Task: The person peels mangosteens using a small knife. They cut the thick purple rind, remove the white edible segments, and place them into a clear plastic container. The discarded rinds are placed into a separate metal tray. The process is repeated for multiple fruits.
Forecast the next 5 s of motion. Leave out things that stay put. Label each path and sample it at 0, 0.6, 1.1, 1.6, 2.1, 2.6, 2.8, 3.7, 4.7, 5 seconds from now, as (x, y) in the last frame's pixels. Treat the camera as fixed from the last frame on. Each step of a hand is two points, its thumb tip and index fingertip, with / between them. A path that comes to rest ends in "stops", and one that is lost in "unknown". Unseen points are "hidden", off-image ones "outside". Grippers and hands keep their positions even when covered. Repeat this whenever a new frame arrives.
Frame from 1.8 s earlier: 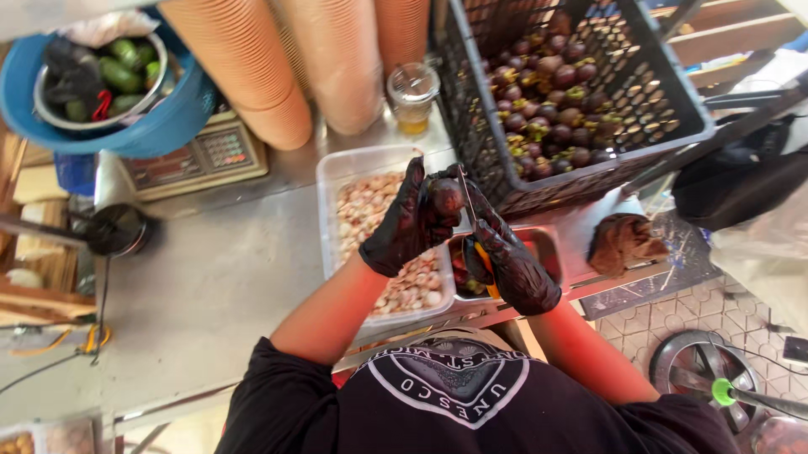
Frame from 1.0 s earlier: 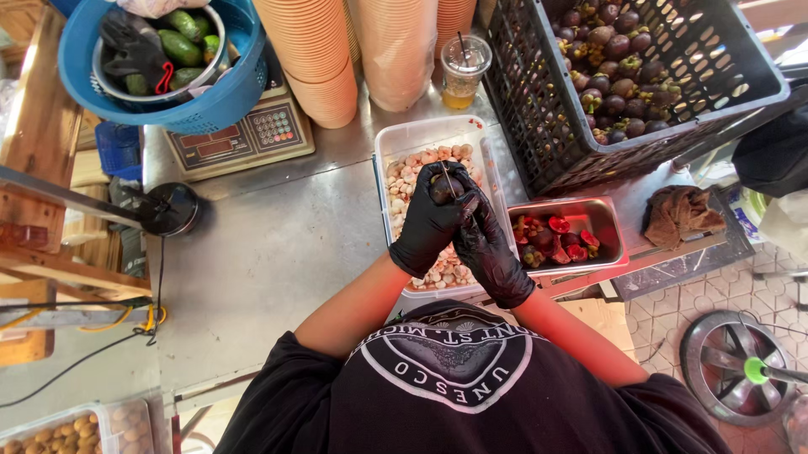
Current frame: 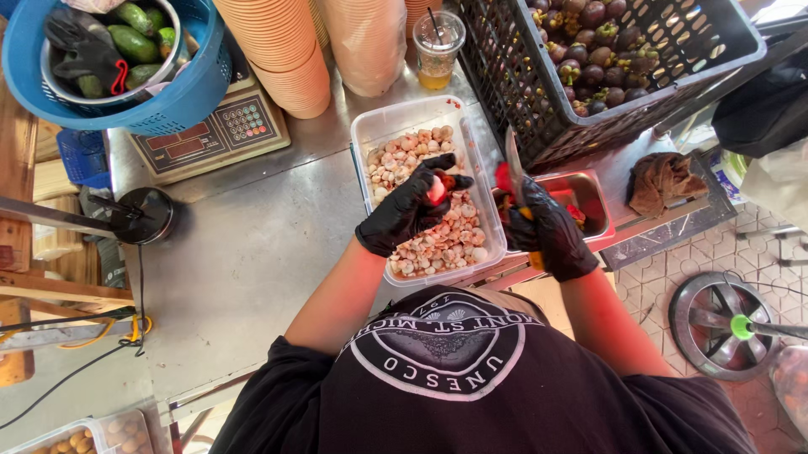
small knife with yellow handle: (521, 199) (501, 225) (488, 207) (469, 217) (466, 208) (454, 197) (457, 208) (448, 195) (528, 215) (502, 218)
mangosteen: (438, 188) (434, 187) (442, 183) (445, 200) (451, 200) (450, 208) (446, 205) (442, 203) (450, 192) (443, 195)
left hand: (424, 172)/(454, 159) (423, 169)/(440, 152) (443, 194)/(451, 158) (440, 204)/(452, 184) (443, 201)/(462, 189) (450, 206)/(463, 195) (437, 202)/(459, 189) (438, 197)/(452, 194) (438, 183)/(462, 188) (432, 175)/(455, 191)
right hand: (530, 185)/(510, 191) (486, 230)/(475, 200) (497, 192)/(470, 178) (468, 214)/(445, 186) (465, 217)/(456, 180) (459, 211)/(448, 191) (462, 231)/(454, 199) (455, 207)/(444, 195) (530, 202)/(541, 183) (500, 230)/(495, 193)

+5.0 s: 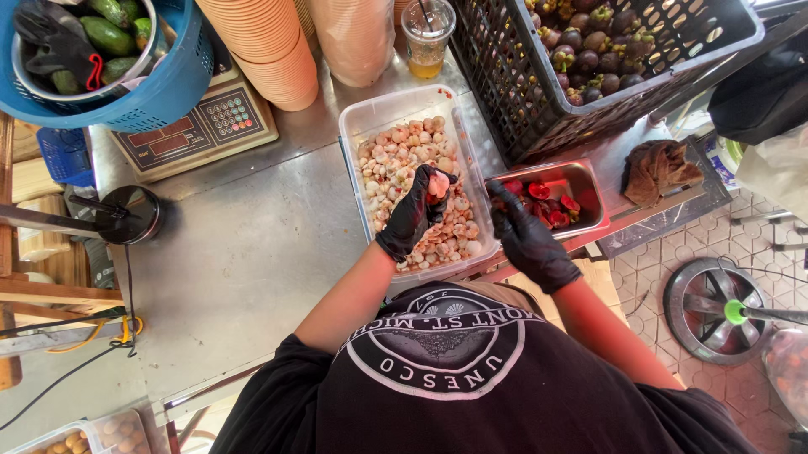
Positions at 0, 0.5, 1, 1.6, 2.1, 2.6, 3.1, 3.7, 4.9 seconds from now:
small knife with yellow handle: (497, 209) (468, 213) (451, 211) (458, 197) (449, 203) (517, 222) (670, 179) (681, 144) (683, 172)
mangosteen: (437, 187) (433, 181) (418, 181) (411, 179) (404, 179) (453, 171) hidden hidden hidden
left hand: (424, 166)/(449, 182) (425, 175)/(439, 179) (405, 173)/(424, 165) (398, 169)/(420, 160) (387, 166)/(413, 155) (453, 159)/(465, 151) (579, 215)/(571, 203) (524, 129)/(551, 110) (528, 129)/(538, 126)
right hand: (495, 221)/(489, 184) (467, 229)/(454, 203) (451, 228)/(438, 199) (463, 201)/(449, 183) (454, 207)/(445, 192) (531, 238)/(512, 216) (689, 214)/(664, 181) (691, 167)/(678, 144) (702, 170)/(675, 145)

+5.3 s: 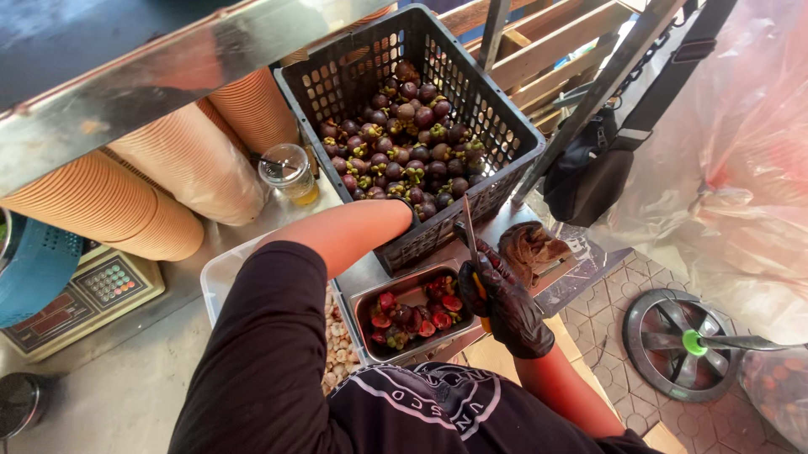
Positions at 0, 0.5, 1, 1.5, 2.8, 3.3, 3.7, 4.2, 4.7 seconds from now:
small knife with yellow handle: (475, 261) (494, 266) (339, 299) (297, 314) (301, 310) (284, 315) (333, 320) (383, 322) (325, 324)
mangosteen: hidden hidden (294, 275) (260, 304) (262, 318) (253, 325) (255, 331) (317, 301) (311, 321)
left hand: (418, 218)/(432, 211) (406, 193)/(425, 175) (277, 285)/(286, 252) (253, 317)/(250, 270) (280, 313)/(260, 296) (256, 327)/(262, 297) (238, 327)/(273, 295) (321, 317)/(330, 291) (319, 341)/(326, 311)
right hand: (485, 264)/(465, 237) (512, 261)/(480, 232) (337, 289)/(317, 267) (287, 313)/(275, 285) (307, 320)/(303, 296) (302, 337)/(286, 308) (321, 306)/(334, 329) (376, 332)/(367, 295) (324, 334)/(309, 307)

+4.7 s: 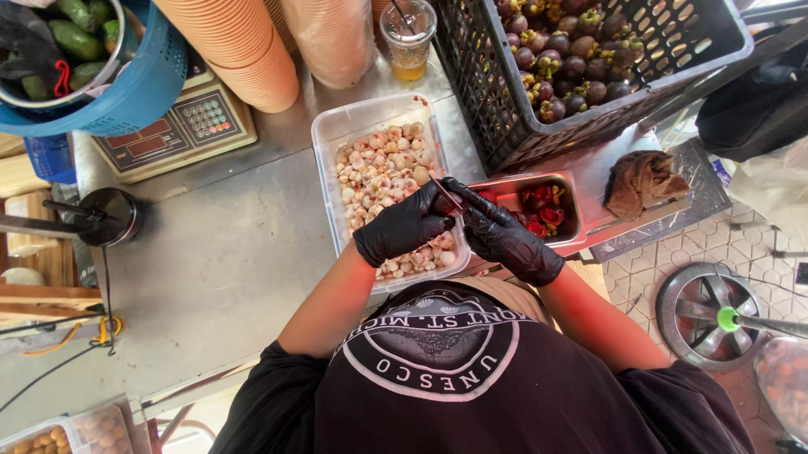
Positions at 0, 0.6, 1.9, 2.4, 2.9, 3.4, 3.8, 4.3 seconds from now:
small knife with yellow handle: (463, 209) (449, 207) (423, 198) (451, 208) (491, 215) (556, 187) (643, 178) (640, 193)
mangosteen: (444, 204) (444, 215) (368, 173) (350, 171) (428, 182) (505, 193) hidden hidden
left hand: (450, 225)/(460, 198) (450, 228)/(458, 208) (371, 172)/(387, 171) (335, 154)/(362, 153) (355, 153)/(355, 149) (517, 206)/(506, 190) (567, 70)/(547, 60) (519, 79)/(513, 69)
right hand: (464, 218)/(447, 190) (450, 204)/(443, 198) (443, 218)/(417, 187) (469, 224)/(453, 197) (500, 232)/(489, 204) (564, 202)/(552, 178) (648, 182)/(634, 155) (650, 198)/(634, 180)

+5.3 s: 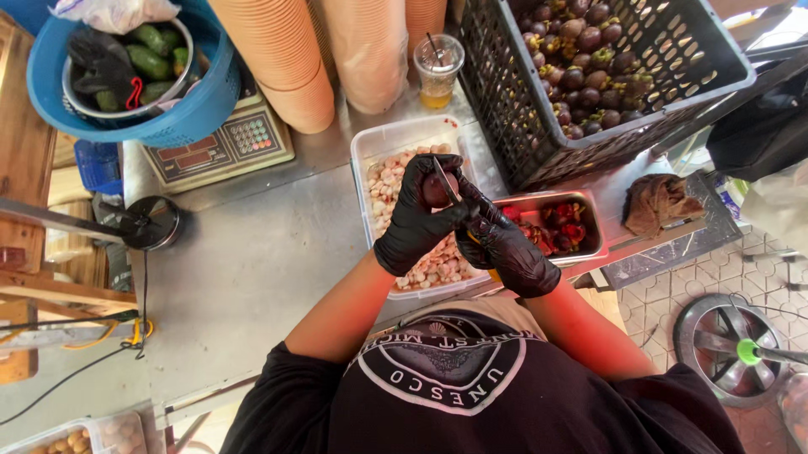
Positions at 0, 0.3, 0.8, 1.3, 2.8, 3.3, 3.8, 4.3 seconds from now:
small knife with yellow handle: (465, 214) (449, 204) (448, 200) (448, 201) (479, 234) (464, 236) (481, 245) (537, 238)
mangosteen: (439, 189) (429, 191) (439, 194) (439, 193) (459, 221) (458, 233) (460, 242) (436, 207)
left hand: (467, 212)/(448, 166) (456, 197)/(439, 166) (456, 200)/(446, 171) (456, 195)/(454, 184) (472, 242)/(478, 219) (471, 254)/(480, 232) (460, 261)/(474, 239) (426, 193)/(452, 189)
right hand: (473, 216)/(453, 183) (455, 213)/(452, 183) (455, 207)/(451, 186) (458, 213)/(452, 190) (488, 240)/(473, 214) (466, 240)/(455, 218) (486, 252)/(471, 244) (533, 245)/(540, 210)

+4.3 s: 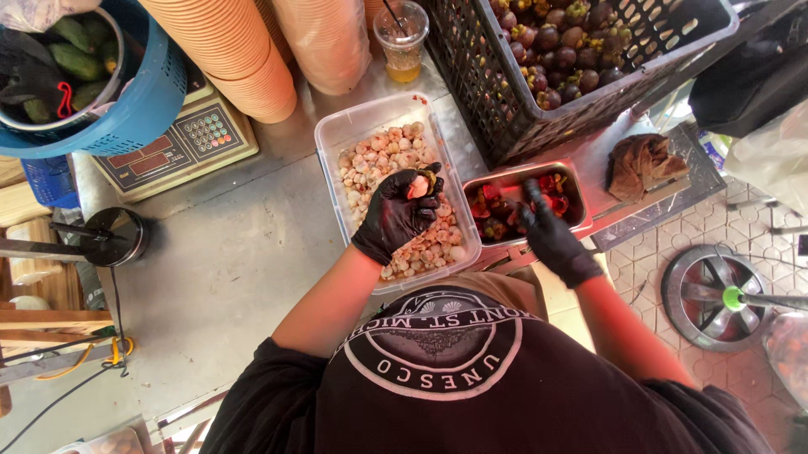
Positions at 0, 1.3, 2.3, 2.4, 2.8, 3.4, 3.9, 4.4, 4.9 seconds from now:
small knife with yellow handle: (528, 209) (436, 196) (467, 210) (506, 200) (629, 197) (611, 189) (618, 146) (481, 198) (424, 184)
mangosteen: (420, 187) (401, 194) (388, 179) (428, 182) hidden hidden hidden hidden hidden
mangosteen: hidden hidden hidden hidden hidden hidden (567, 12) (450, 168) (406, 179)
left hand: (409, 173)/(437, 166) (396, 197)/(402, 187) (385, 175)/(390, 165) (419, 172)/(427, 161) (515, 108)/(517, 98) (544, 9)/outside (581, 1)/outside (413, 158)/(438, 137) (434, 187)/(400, 154)
right hand: (524, 217)/(529, 180) (437, 188)/(433, 207) (470, 201)/(451, 195) (514, 187)/(497, 194) (643, 190)/(625, 166) (624, 200)/(611, 189) (635, 136)/(595, 145) (483, 191)/(461, 159) (437, 200)/(429, 173)

